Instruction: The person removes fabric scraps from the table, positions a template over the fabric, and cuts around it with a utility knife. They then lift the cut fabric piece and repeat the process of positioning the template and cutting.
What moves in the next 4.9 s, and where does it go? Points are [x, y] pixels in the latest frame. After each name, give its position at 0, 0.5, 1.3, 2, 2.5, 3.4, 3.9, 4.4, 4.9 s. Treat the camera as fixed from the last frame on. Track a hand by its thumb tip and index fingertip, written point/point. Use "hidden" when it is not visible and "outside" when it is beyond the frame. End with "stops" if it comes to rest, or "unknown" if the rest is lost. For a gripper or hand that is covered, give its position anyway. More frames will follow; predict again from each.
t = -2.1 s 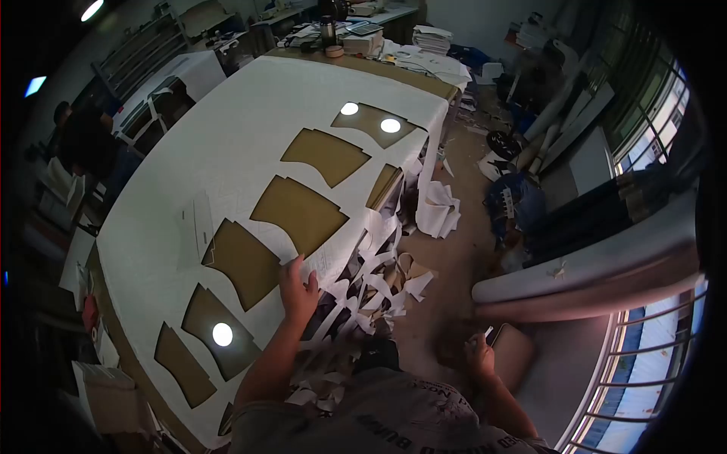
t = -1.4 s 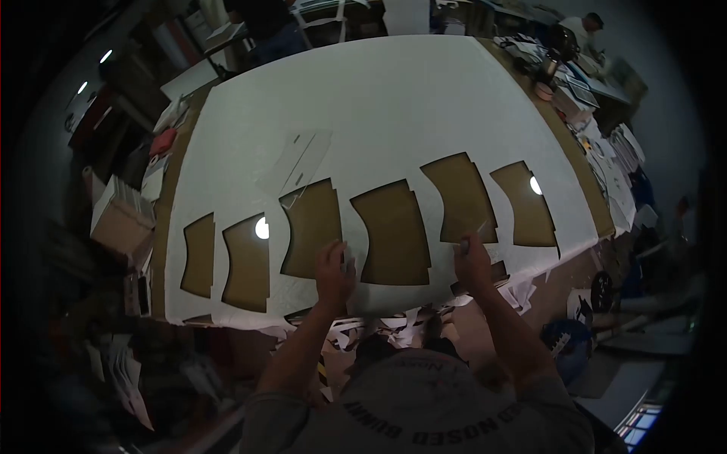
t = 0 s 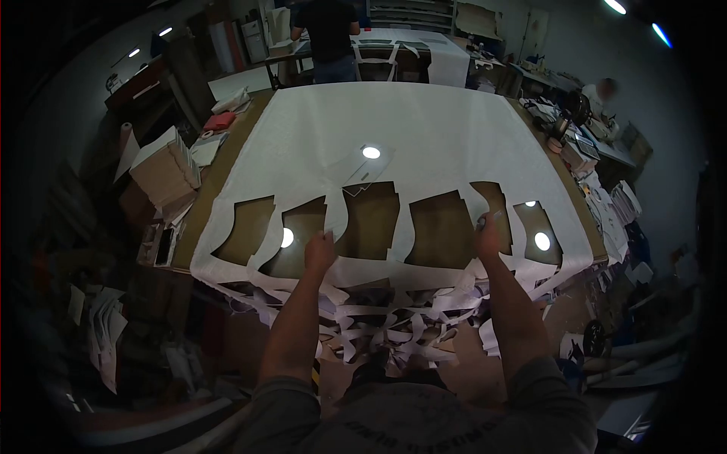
large white patterned fabric sheet: [389, 165] [419, 185] [436, 190] [430, 183] [411, 172] [431, 182] [414, 178] [363, 182] [365, 186]
utility knife: [483, 222] [493, 269] [489, 308] [519, 283] [535, 255] [533, 261] [533, 255] [470, 320] [415, 309]
left hand: [330, 229]/[326, 239] [322, 279]/[314, 288] [327, 316]/[324, 324] [324, 288]/[320, 294] [320, 280]/[310, 274] [374, 372]/[366, 363] [362, 387]/[352, 379] [309, 378]/[304, 369] [285, 344]/[284, 335]
right hand: [480, 223]/[482, 215] [486, 273]/[489, 266] [477, 312]/[482, 307] [512, 283]/[520, 277] [524, 264]/[527, 255] [523, 273]/[525, 261] [526, 274]/[524, 260] [465, 327]/[471, 313] [402, 320]/[407, 303]

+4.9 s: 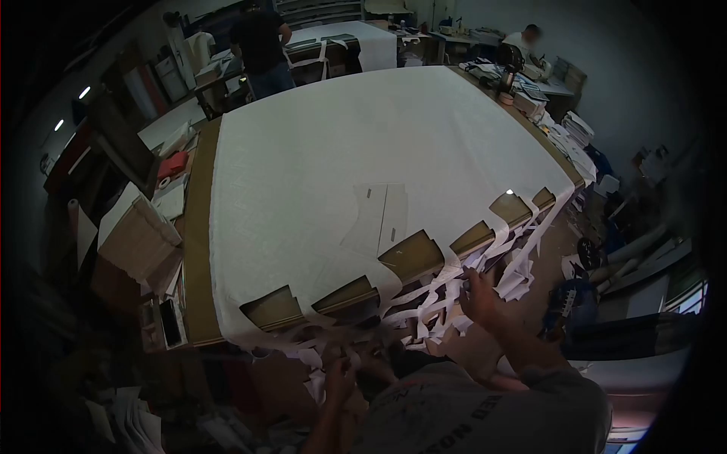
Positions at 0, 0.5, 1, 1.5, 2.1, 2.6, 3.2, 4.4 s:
large white patterned fabric sheet: [369, 182] [362, 181] [362, 181] [362, 181] [362, 181] [347, 169] [371, 196] [371, 196]
utility knife: [473, 276] [427, 236] [403, 230] [402, 229] [404, 230] [401, 230] [399, 231] [387, 224]
left hand: [354, 367]/[348, 359] [329, 344]/[322, 337] [247, 299]/[235, 286] [242, 310]/[234, 296] [240, 309]/[232, 300] [234, 317]/[224, 327] [222, 321]/[206, 308] [241, 282]/[227, 269]
right hand: [463, 290]/[465, 273] [415, 251]/[418, 239] [386, 244]/[390, 229] [386, 243]/[393, 222] [385, 243]/[396, 221] [384, 244]/[391, 227] [385, 243]/[389, 224] [373, 240]/[378, 223]

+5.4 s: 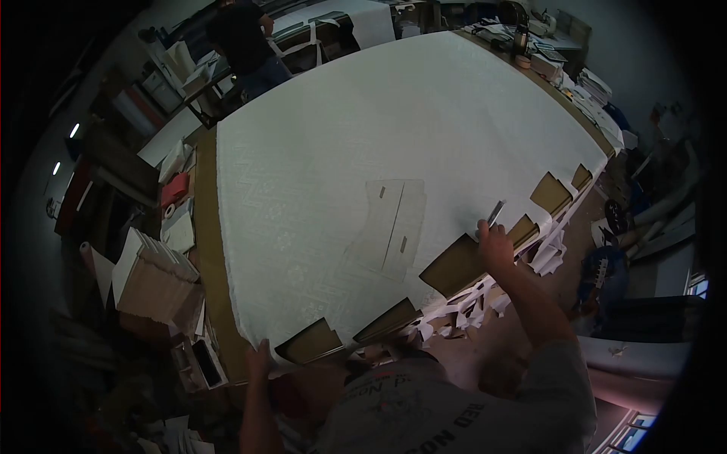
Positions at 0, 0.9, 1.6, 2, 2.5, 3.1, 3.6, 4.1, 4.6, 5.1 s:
large white patterned fabric sheet: [375, 165] [402, 177] [405, 187] [382, 198] [346, 222] [344, 233] stops
clear plastic pattern template: [390, 227] [390, 227] [390, 227] [390, 227] [390, 227] [380, 240] [380, 251] [376, 249] [377, 252] [387, 250]
utility knife: [492, 219] [495, 221] [503, 238] [505, 237] [494, 252] [397, 242] [395, 251] [393, 247] [404, 244] [426, 227]
left hand: [265, 339]/[264, 340] [256, 346]/[258, 349] [264, 359]/[263, 361] [265, 361]/[262, 362] [256, 367]/[238, 363] [278, 332]/[257, 313] [262, 326]/[248, 309] [248, 322]/[237, 307] [254, 320]/[248, 310] [252, 319]/[249, 310]
right hand: [484, 237]/[484, 226] [486, 241]/[486, 235] [494, 259]/[494, 250] [492, 260]/[495, 244] [477, 266]/[481, 255] [385, 264]/[384, 239] [379, 261]/[386, 240] [377, 257]/[382, 243] [388, 256]/[393, 244] [414, 240]/[415, 227]

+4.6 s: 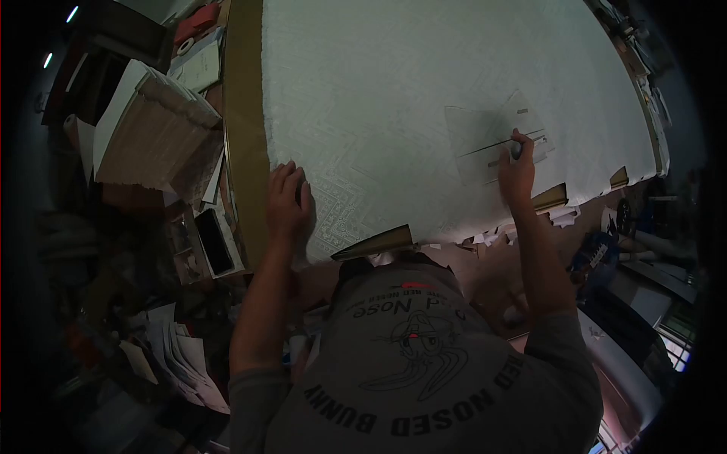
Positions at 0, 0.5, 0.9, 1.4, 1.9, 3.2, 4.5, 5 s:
clear plastic pattern template: [494, 138] [491, 140] [441, 144] [374, 160] [347, 148] [350, 139] stops
utility knife: [527, 143] [544, 137] [498, 156] [423, 135] [419, 173] [426, 172] stops
left hand: [304, 186]/[299, 171] [302, 184]/[301, 170] [304, 186]/[298, 171] [327, 196]/[322, 167] [349, 170]/[337, 129] [345, 164]/[334, 121] [345, 163]/[335, 119] unknown
right hand: [503, 148]/[514, 137] [526, 142]/[532, 130] [469, 164]/[491, 141] [403, 169]/[407, 146] [390, 205]/[399, 184] [395, 204]/[406, 183] stops

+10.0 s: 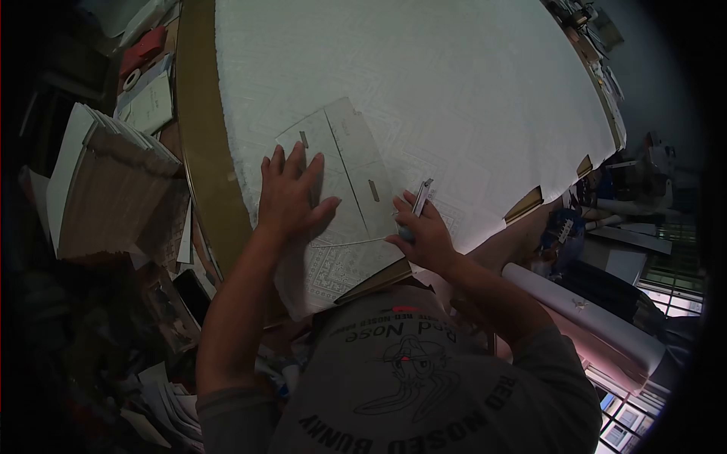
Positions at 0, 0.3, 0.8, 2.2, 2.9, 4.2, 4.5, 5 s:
utility knife: [417, 207] [416, 206] [417, 207] [432, 232] [407, 239] [417, 249] [412, 237] [428, 210]
left hand: [332, 200]/[319, 155] [339, 196]/[319, 154] [355, 224]/[352, 147] [350, 228]/[351, 150] unknown
right hand: [390, 241]/[400, 220] [390, 241]/[399, 220] [390, 241]/[401, 219] [428, 238]/[426, 228] [403, 246]/[400, 238] [408, 248]/[415, 242] [403, 236]/[410, 229] [422, 215]/[422, 206]

